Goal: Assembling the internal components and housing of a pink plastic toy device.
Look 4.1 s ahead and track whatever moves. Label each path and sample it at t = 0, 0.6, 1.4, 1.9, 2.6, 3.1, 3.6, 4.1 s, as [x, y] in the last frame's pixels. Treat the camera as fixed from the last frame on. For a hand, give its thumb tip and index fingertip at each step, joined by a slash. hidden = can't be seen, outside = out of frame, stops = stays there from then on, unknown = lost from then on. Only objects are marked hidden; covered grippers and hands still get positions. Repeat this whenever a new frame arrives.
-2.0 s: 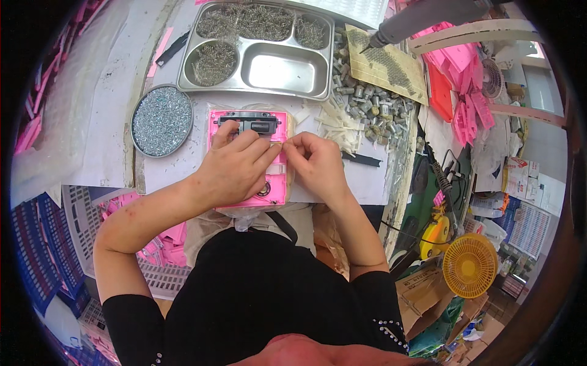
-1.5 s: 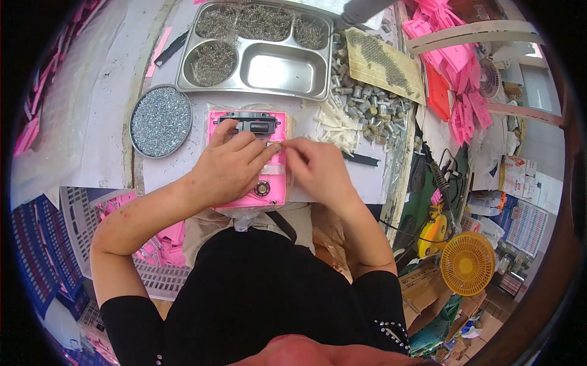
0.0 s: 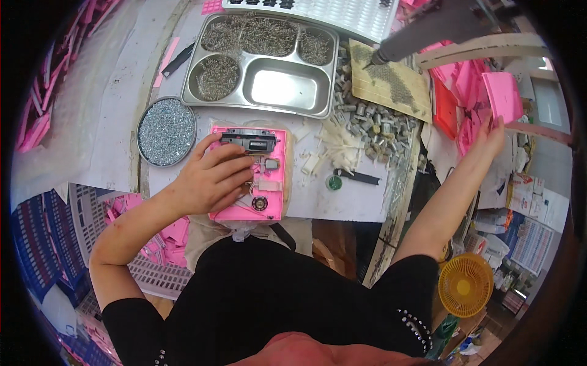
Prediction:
pink plastic back cover: [503, 98] [385, 155] [271, 139] [257, 173] [251, 175] [246, 176] stops
left hand: [237, 189]/[249, 173] [264, 187]/[279, 166] [244, 166]/[229, 106] [233, 185]/[221, 138] [222, 194]/[217, 167] [180, 130]/[174, 132] [158, 124]/[151, 127] [220, 147]/[213, 147]
right hand: [499, 116]/[498, 114] [388, 215]/[410, 181] [300, 189]/[320, 149] [282, 210]/[292, 173] [279, 207]/[277, 173] [237, 154]/[230, 138] [181, 115]/[185, 113] [184, 99]/[189, 94]

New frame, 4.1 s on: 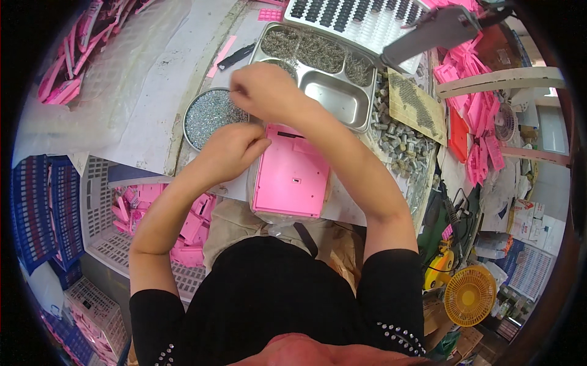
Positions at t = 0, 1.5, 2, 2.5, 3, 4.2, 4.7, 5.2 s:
grey electric screwdriver: [431, 35] [431, 35] [431, 35] [431, 35] [431, 35] [417, 90] [389, 102] [392, 99]
left hand: [266, 144]/[257, 144] [266, 148]/[256, 148] [281, 200]/[283, 204] [229, 125]/[224, 122] [218, 122]/[213, 122] [306, 205]/[306, 197] stops
right hand: [235, 94]/[239, 91] [341, 134]/[342, 128] [288, 207]/[292, 199] [330, 190]/[333, 180] [318, 175]/[322, 171] [357, 90]/[366, 66] [333, 106]/[346, 93] [336, 104]/[348, 90]

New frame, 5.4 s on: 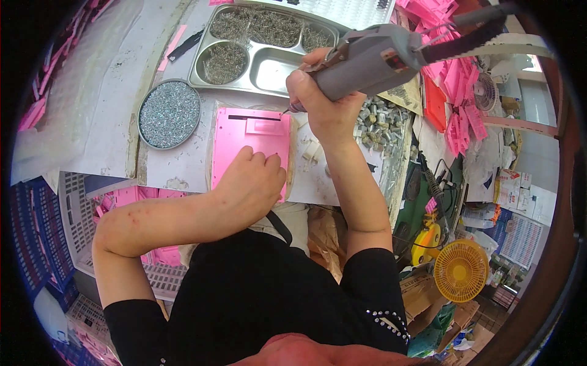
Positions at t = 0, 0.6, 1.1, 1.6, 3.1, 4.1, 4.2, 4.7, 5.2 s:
grey electric screwdriver: [358, 66] [408, 91] [365, 0] [365, 0] [326, 4] [340, 183] [341, 172] [369, 220] [351, 225]
left hand: [270, 190]/[266, 177] [274, 123]/[272, 116] [275, 175]/[274, 172] [278, 111]/[274, 105] [243, 173]/[235, 172] [229, 160]/[223, 145] [189, 120]/[183, 108] [165, 96]/[159, 97] [243, 189]/[239, 183]
right hand: [293, 75]/[306, 57] [338, 75]/[359, 56] [284, 170]/[279, 159] [325, 143]/[330, 139] outside [320, 192]/[324, 154] [325, 181]/[329, 147] [322, 225]/[326, 199] [302, 226]/[308, 213]

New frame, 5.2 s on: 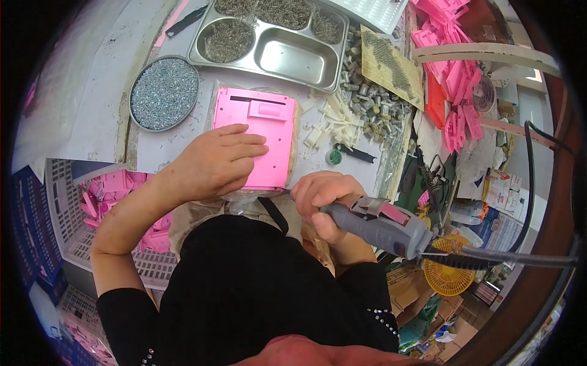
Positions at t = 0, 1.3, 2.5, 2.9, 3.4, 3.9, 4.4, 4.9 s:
grey electric screwdriver: [369, 221] [364, 157] [410, 162] [371, 159] [341, 111] [308, 52] [314, 63] [290, 67]
left hand: [243, 176]/[239, 170] [243, 176]/[242, 169] [245, 167]/[251, 159] [232, 163]/[236, 157] [225, 157]/[221, 148] [218, 147]/[203, 144] [215, 132]/[210, 125] [214, 130]/[208, 125]
right hand: [310, 218]/[318, 205] [298, 150]/[313, 145] [365, 186]/[357, 145] [300, 188]/[299, 144] [249, 135]/[262, 104] [231, 55]/[245, 47] [219, 65]/[245, 59] [208, 86]/[225, 70]

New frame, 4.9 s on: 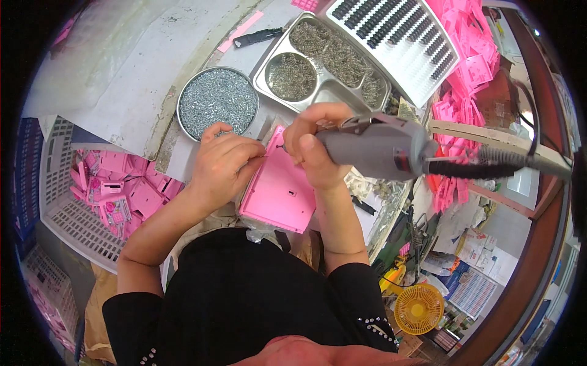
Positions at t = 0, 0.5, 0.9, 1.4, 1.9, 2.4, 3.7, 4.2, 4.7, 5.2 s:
grey electric screwdriver: [362, 146] [398, 175] [400, 179] [400, 196] [400, 196] [372, 164] [347, 252] [314, 246] [335, 275] [305, 268]
left hand: [260, 161]/[258, 156] [268, 162]/[262, 157] [273, 164]/[266, 163] [270, 165]/[262, 167] [269, 168]/[265, 170] [249, 149]/[244, 145] [229, 114]/[226, 108] [235, 149]/[227, 147] [244, 205]/[249, 200] [247, 199]/[263, 191]
right hand: [296, 138]/[308, 125] [340, 171]/[351, 148] [360, 181]/[358, 153] [356, 197]/[356, 168] [359, 197]/[356, 168] [304, 148]/[318, 140] [296, 240]/[301, 214] [249, 217]/[261, 214] [281, 261]/[285, 231] [245, 242]/[259, 240]

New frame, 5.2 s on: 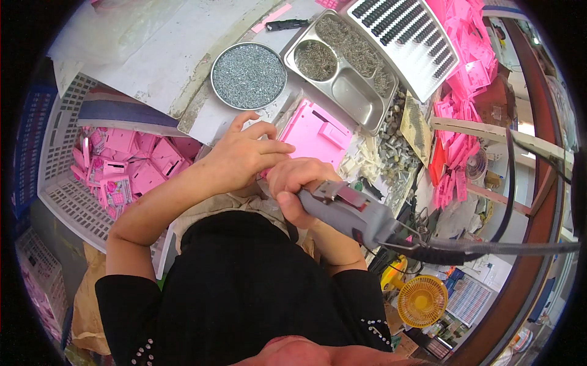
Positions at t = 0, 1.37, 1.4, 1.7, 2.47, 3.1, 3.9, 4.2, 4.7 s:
pink plastic back cover: [306, 149] [316, 156] [314, 155] [230, 167] hidden hidden hidden hidden hidden
grey electric screwdriver: [341, 209] [429, 201] [436, 195] [448, 168] [451, 171] [453, 177] [456, 101] stops
pink toy housing with brown circuit board: hidden hidden hidden hidden hidden outside outside [320, 111] [302, 152]
left hand: [266, 167]/[283, 160] [322, 144]/[338, 130] [327, 139]/[341, 126] [219, 154]/[217, 131] outside outside outside [266, 137]/[274, 128] [255, 179]/[260, 174]
right hand: [274, 193]/[289, 190] [392, 183]/[398, 166] [401, 179]/[407, 162] [419, 156]/[434, 144] [424, 160]/[438, 147] [426, 166]/[441, 154] [387, 161]/[398, 145] [364, 125]/[328, 102] [322, 156]/[333, 146]

